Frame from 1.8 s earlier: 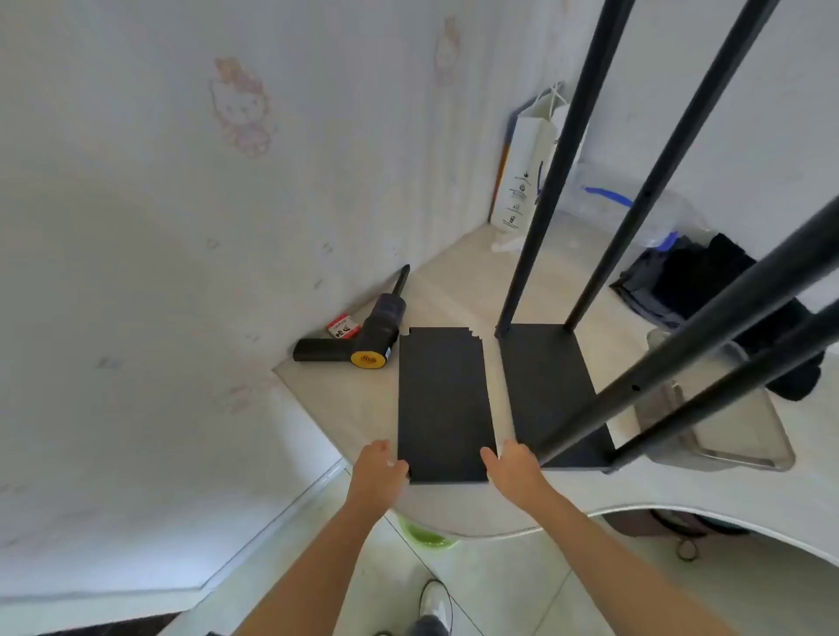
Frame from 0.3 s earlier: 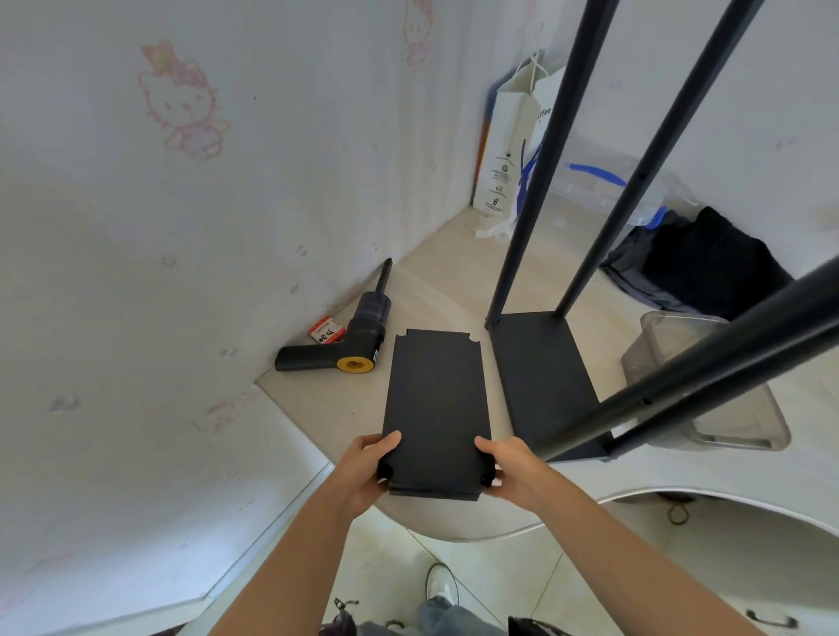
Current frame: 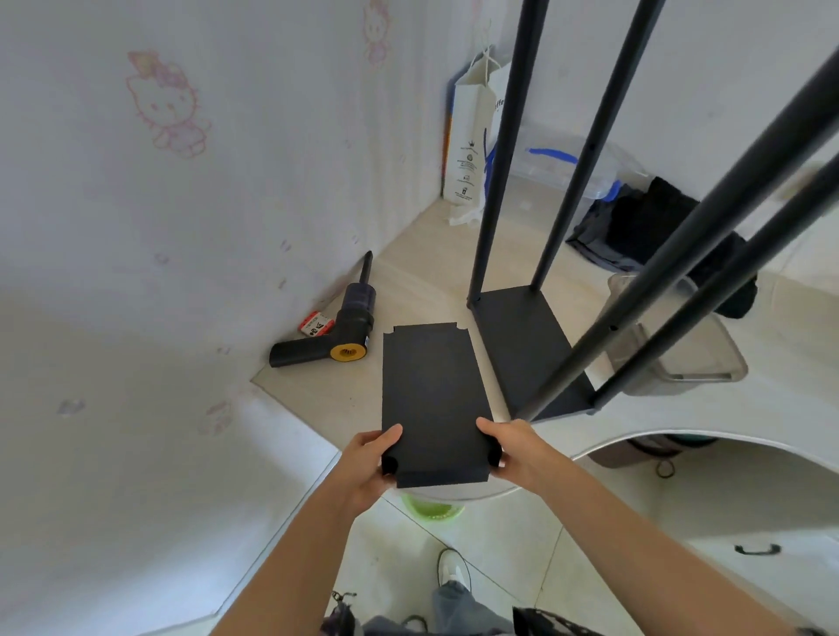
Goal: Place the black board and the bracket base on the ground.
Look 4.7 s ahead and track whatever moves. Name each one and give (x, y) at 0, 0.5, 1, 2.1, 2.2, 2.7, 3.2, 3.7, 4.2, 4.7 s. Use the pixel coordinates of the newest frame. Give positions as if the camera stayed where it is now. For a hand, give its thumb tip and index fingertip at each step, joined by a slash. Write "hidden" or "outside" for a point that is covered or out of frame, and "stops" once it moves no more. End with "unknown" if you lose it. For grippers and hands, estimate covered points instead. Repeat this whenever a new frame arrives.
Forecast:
stack of black notched boards: (435, 401) (469, 489) (641, 635) outside outside outside outside outside outside outside
left hand: (402, 430)/(396, 437) (423, 503)/(416, 504) outside outside outside outside outside outside outside outside
right hand: (475, 425)/(478, 429) (515, 512)/(511, 516) outside outside outside outside outside outside outside outside

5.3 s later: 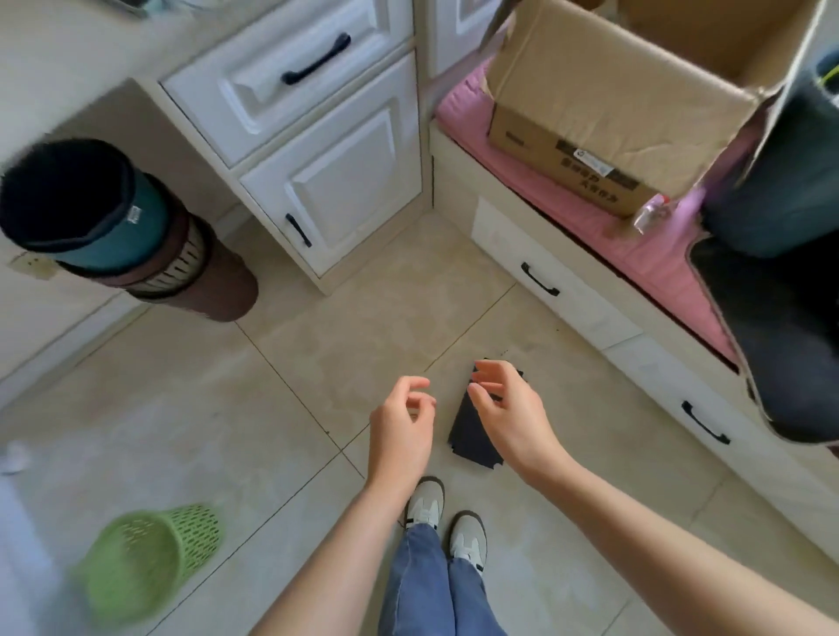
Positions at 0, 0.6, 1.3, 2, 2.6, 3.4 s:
left hand: (421, 403)/(430, 388) outside unknown
right hand: (475, 382)/(476, 363) outside/(0, 475) unknown

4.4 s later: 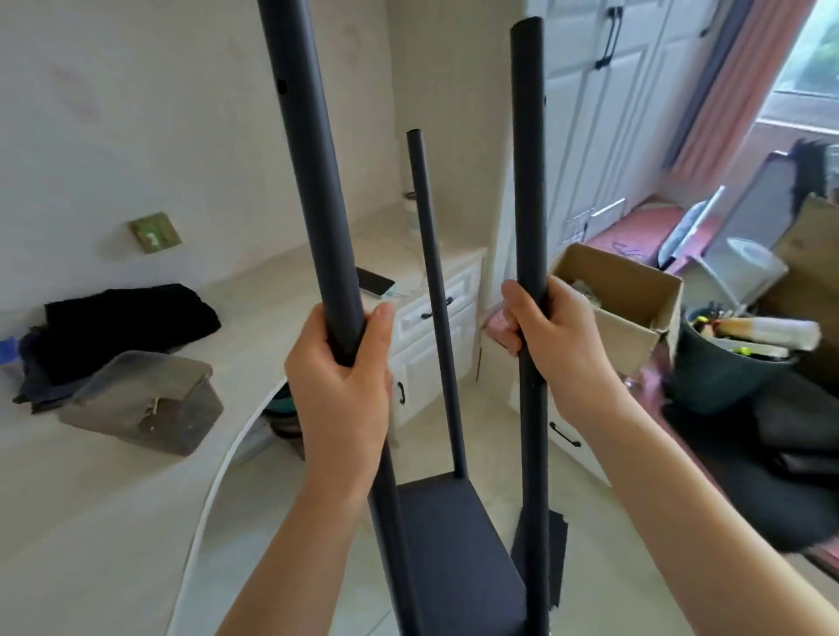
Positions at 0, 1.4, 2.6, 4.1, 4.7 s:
black four-pole bracket base: (459, 557) (709, 614) (715, 633) (693, 615) (698, 622)
left hand: (382, 306)/(374, 333) (749, 472)/(733, 488) (714, 578)/(711, 581) (675, 606)/(668, 601) outside
right hand: (503, 283)/(507, 305) outside outside/(799, 629) outside outside

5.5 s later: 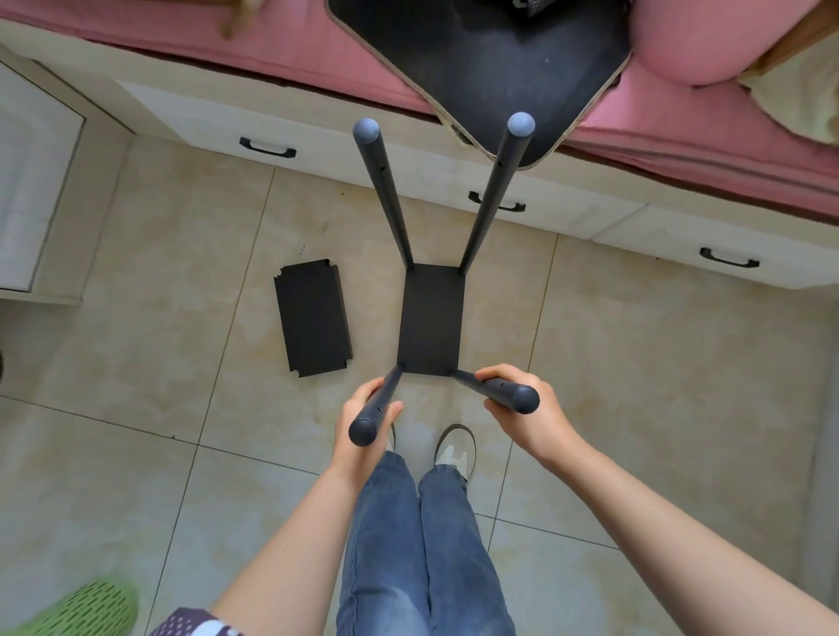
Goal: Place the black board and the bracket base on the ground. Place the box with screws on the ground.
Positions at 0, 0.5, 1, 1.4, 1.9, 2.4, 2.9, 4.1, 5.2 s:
black four-pole bracket base: (431, 319) (400, 312) stops
left hand: (397, 404)/(386, 381) (351, 446)/(353, 420) outside unknown
right hand: (497, 403)/(477, 382) (515, 419)/(500, 379) (145, 551)/(143, 506) outside unknown

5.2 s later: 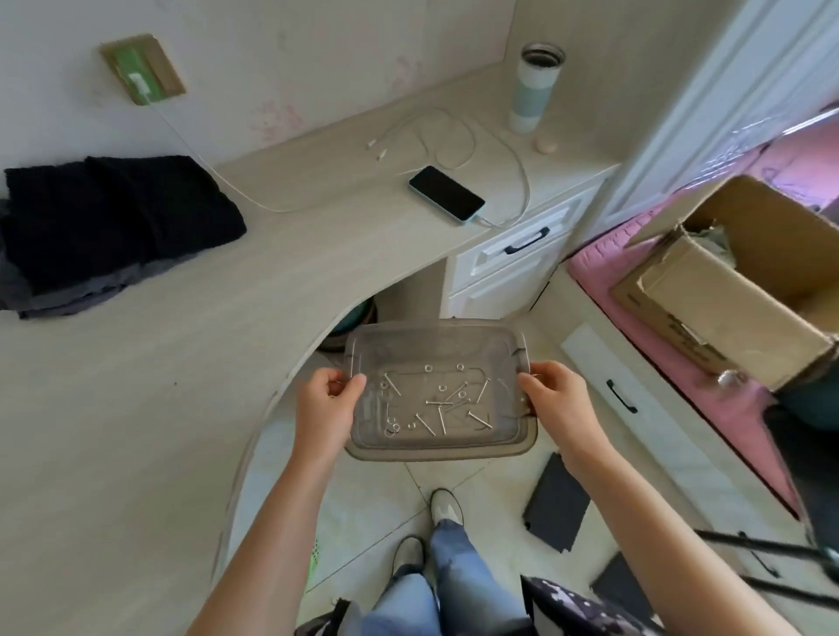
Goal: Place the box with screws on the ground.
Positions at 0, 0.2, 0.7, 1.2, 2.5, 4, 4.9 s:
translucent plastic box of screws: (439, 389) (460, 429) (565, 555) outside outside outside outside
left hand: (359, 373)/(352, 377) (385, 401)/(377, 402) (488, 476)/(480, 479) (652, 585)/(647, 589) outside outside outside
right hand: (520, 374)/(515, 369) (547, 424)/(544, 415) (664, 596)/(661, 583) outside outside outside outside

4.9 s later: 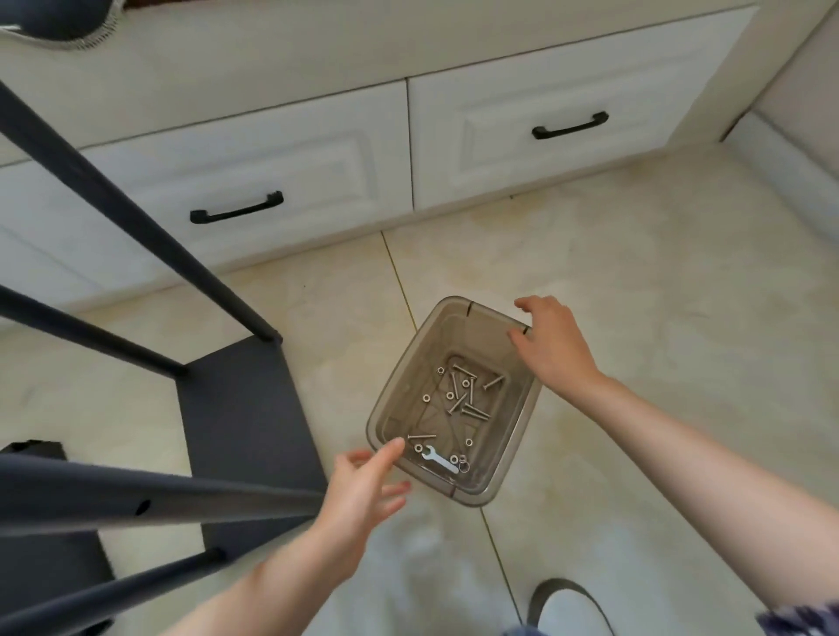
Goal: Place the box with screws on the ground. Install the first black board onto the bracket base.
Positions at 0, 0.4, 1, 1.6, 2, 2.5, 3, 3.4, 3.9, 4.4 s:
black four-pole bracket base: (249, 437) (249, 437) (249, 437) (249, 437) (249, 437) (246, 452) (280, 446) (226, 436) (256, 460) (261, 450)
translucent plastic box of screws: (458, 399) (461, 403) (435, 382) (386, 575) stops
left hand: (405, 444)/(384, 455) (400, 409)/(384, 391) (404, 454)/(401, 432) outside/(224, 606) outside outside outside (105, 629)/(110, 500) outside outside
right hand: (515, 328)/(520, 302) (507, 407)/(520, 404) (490, 366)/(489, 341) (349, 439)/(340, 384) (27, 589)/(77, 460) outside/(39, 495) unknown

